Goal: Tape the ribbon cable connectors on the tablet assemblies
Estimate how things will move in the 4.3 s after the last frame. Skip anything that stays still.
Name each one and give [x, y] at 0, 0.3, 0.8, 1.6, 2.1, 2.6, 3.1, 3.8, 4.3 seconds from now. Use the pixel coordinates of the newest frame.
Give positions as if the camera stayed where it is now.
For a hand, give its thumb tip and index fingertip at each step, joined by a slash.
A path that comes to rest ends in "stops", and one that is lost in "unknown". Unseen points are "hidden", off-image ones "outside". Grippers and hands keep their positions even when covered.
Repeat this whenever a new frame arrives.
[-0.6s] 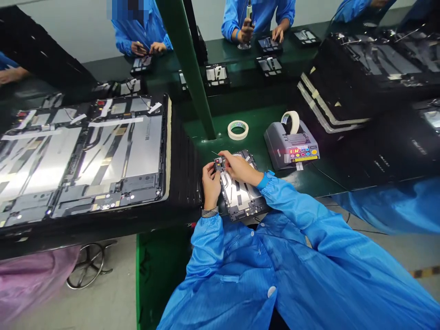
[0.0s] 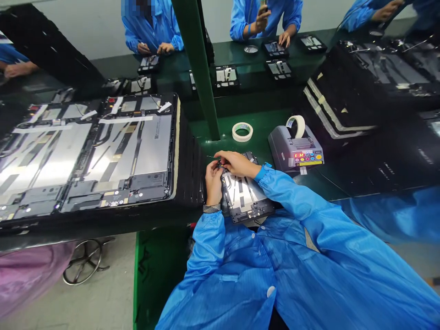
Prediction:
open tablet assembly: [245, 192] [245, 192] [245, 192] [245, 192] [245, 192] [245, 192] [245, 192] [244, 187] [257, 181]
left hand: [222, 168]/[219, 161] [222, 169]/[219, 162] [223, 169]/[221, 162] [225, 169]/[221, 162] [224, 170]/[224, 164] [223, 171]/[226, 167] [224, 170]/[226, 166] [234, 192]/[221, 179] [248, 205]/[220, 172]
right hand: [227, 164]/[215, 157] [228, 164]/[217, 158] [229, 164]/[218, 157] [232, 176]/[227, 170] [232, 169]/[227, 168] [235, 171]/[228, 171] [235, 175]/[226, 172] [264, 194]/[263, 182] [281, 205]/[284, 171]

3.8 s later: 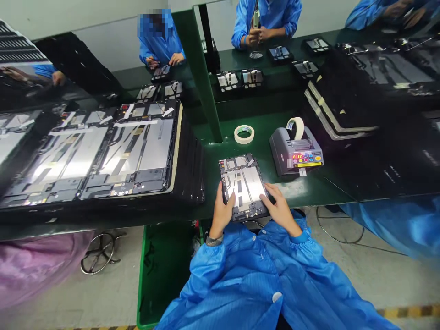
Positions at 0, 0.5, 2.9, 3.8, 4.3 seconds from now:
open tablet assembly: [243, 187] [249, 179] [136, 149] stops
left hand: [233, 191]/[222, 179] [237, 200]/[212, 169] [242, 173]/[242, 166] [251, 167]/[248, 159] [252, 167]/[248, 159]
right hand: [263, 195]/[262, 183] [271, 203]/[277, 170] [303, 176]/[311, 178] [299, 180]/[311, 180] [258, 163]/[255, 140]

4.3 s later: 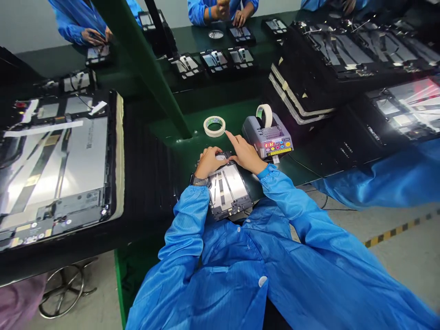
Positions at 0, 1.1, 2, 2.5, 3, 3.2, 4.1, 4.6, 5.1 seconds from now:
thin pick tool: hidden hidden [236, 135] [237, 135] [198, 155] [196, 154] [193, 155] [195, 155] hidden
left hand: [228, 161]/[222, 154] [227, 161]/[223, 154] [227, 161]/[222, 155] [227, 160]/[221, 154] [199, 168]/[199, 158] [200, 170]/[198, 159] [202, 171]/[198, 160] stops
right hand: [233, 156]/[225, 133] [232, 160]/[218, 141] [232, 156]/[235, 135] [234, 155]/[237, 138] [213, 169]/[201, 158] [211, 165]/[197, 157] [207, 164]/[195, 159] [209, 165]/[197, 158] [211, 168]/[204, 161]

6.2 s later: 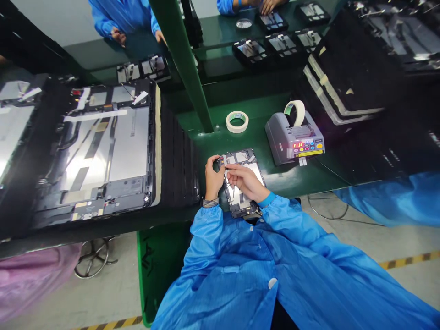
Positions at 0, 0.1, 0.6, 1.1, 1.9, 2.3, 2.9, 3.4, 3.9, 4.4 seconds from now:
open tablet assembly: [243, 184] [243, 184] [243, 184] [243, 184] [243, 184] [243, 184] [243, 184] [243, 183] [246, 173] [101, 149]
short white tape strip: [225, 163] [225, 163] [226, 163] [227, 163] [227, 163] [227, 163] [227, 163] [228, 163] [202, 110] hidden
left hand: [222, 167]/[220, 157] [222, 167]/[220, 157] [223, 167]/[224, 162] [223, 166]/[226, 163] [224, 166]/[226, 162] [224, 165]/[226, 162] [225, 167]/[226, 162] [232, 185]/[217, 173] [230, 214]/[188, 178] [26, 158]/[21, 134]
right hand: [230, 173]/[226, 168] [229, 173]/[225, 167] [230, 170]/[226, 167] [233, 172]/[227, 172] [235, 168]/[228, 165] [234, 169]/[228, 165] [257, 171]/[250, 163] [259, 191]/[260, 175] [271, 206]/[284, 151] unknown

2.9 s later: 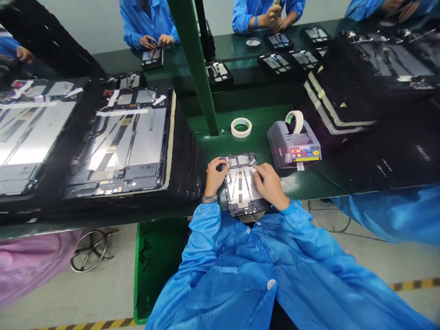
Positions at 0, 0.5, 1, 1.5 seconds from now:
open tablet assembly: [245, 185] [245, 186] [258, 180] [118, 143]
short white tape strip: [229, 162] [230, 164] [209, 109] hidden
left hand: [226, 168]/[228, 164] [232, 185]/[218, 173] [227, 200]/[194, 166] [71, 140]/[67, 123]
right hand: [256, 173]/[251, 165] [257, 192]/[260, 178] [263, 197]/[277, 150] unknown

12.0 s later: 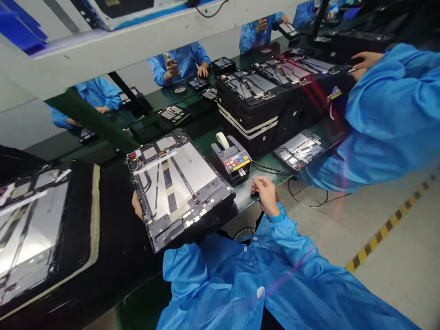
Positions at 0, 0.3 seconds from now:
right hand: [254, 178]/[252, 181] [244, 173]/[244, 176]

